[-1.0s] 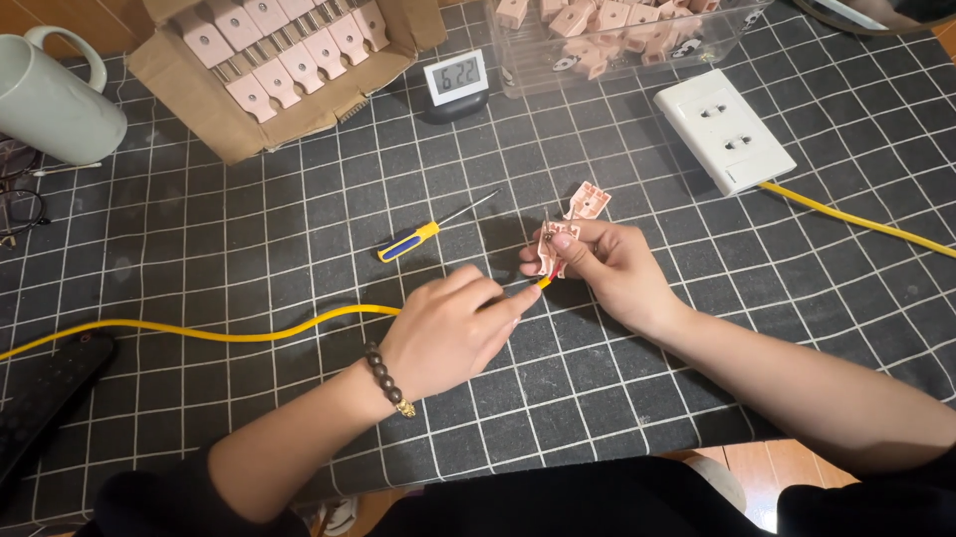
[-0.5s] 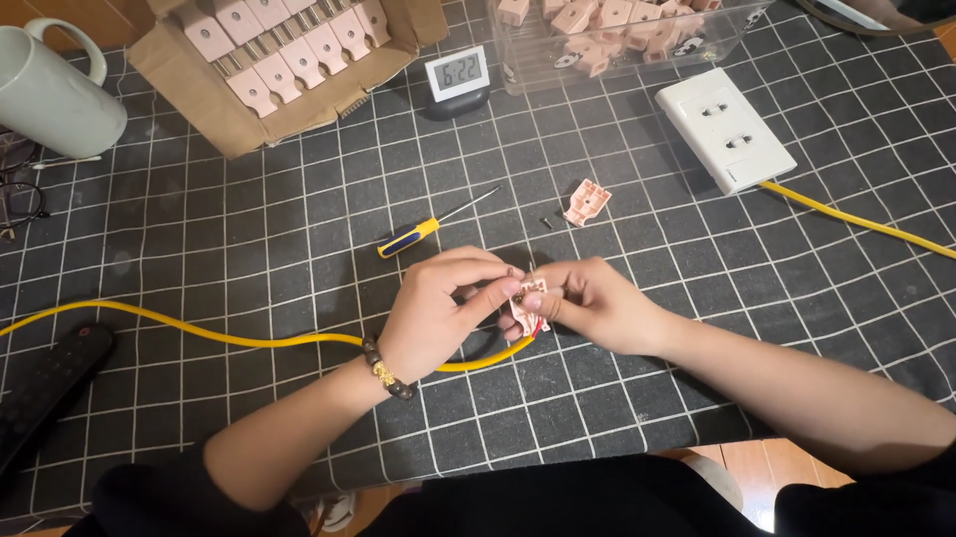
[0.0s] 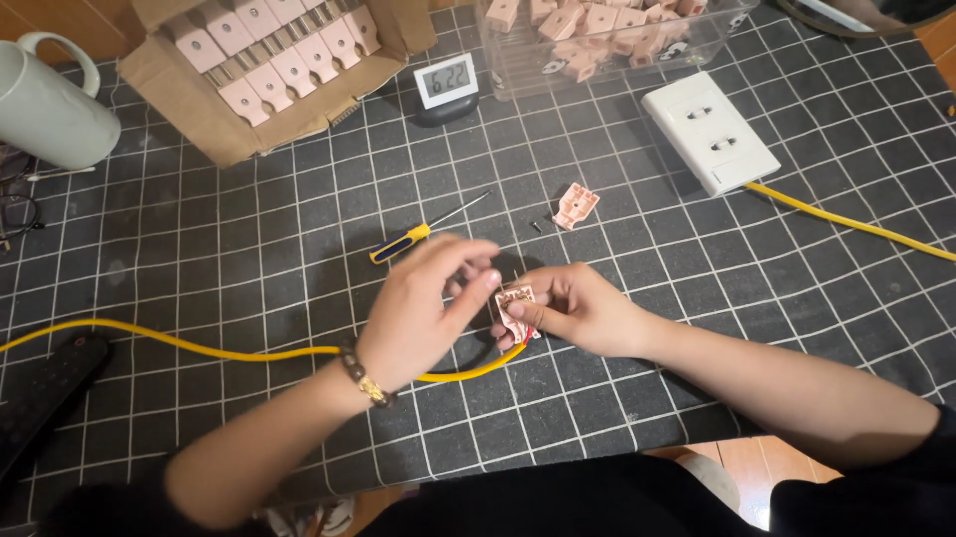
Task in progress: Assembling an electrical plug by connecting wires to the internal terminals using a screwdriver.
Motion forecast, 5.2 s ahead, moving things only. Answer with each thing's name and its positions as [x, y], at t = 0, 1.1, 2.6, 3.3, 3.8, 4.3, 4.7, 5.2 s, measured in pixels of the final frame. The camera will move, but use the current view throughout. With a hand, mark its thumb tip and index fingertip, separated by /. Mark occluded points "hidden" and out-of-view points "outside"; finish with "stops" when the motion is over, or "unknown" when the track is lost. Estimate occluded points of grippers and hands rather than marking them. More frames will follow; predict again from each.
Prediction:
pink plug body with prongs: [517, 312] [539, 273] [540, 273] [518, 363] [509, 418] [510, 431] [510, 415] [543, 254]
pink plug cover: [575, 206] [493, 258] [541, 259] [519, 356] hidden hidden hidden hidden
yellow power cable: [254, 357] [255, 342] [257, 334] [256, 331] stops
left hand: [489, 276]/[495, 254] [495, 284]/[496, 255] [531, 292]/[547, 265] [510, 250]/[533, 213] [509, 263]/[537, 237] [493, 264]/[510, 259] [493, 252]/[490, 244] [509, 260]/[519, 249]
right hand: [499, 313]/[482, 319] [523, 266]/[504, 264] [539, 272]/[516, 246] [512, 367]/[488, 345] [505, 408]/[480, 402] [497, 430]/[485, 408] [511, 405]/[486, 402] [523, 279]/[518, 238]

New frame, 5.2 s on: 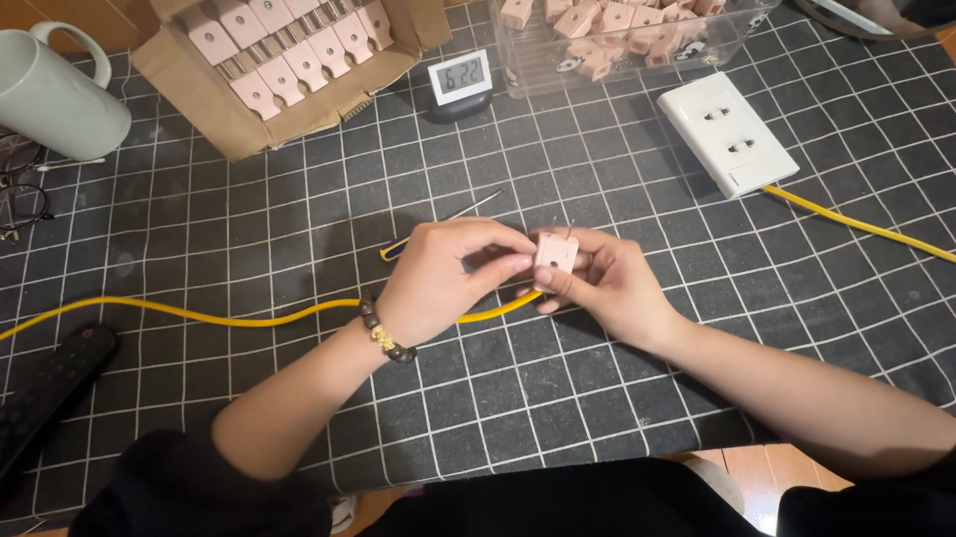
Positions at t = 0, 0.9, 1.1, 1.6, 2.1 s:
pink plug body with prongs: [556, 254] [541, 268] [539, 272] [541, 269] [574, 228]
left hand: [523, 259]/[534, 248] [539, 281]/[537, 248] [540, 288]/[536, 252] [535, 276]/[538, 252] [419, 238]/[437, 208]
right hand: [535, 279]/[529, 237] [526, 300]/[513, 257] [528, 302]/[514, 265] [526, 299]/[511, 268] [558, 245]/[543, 214]

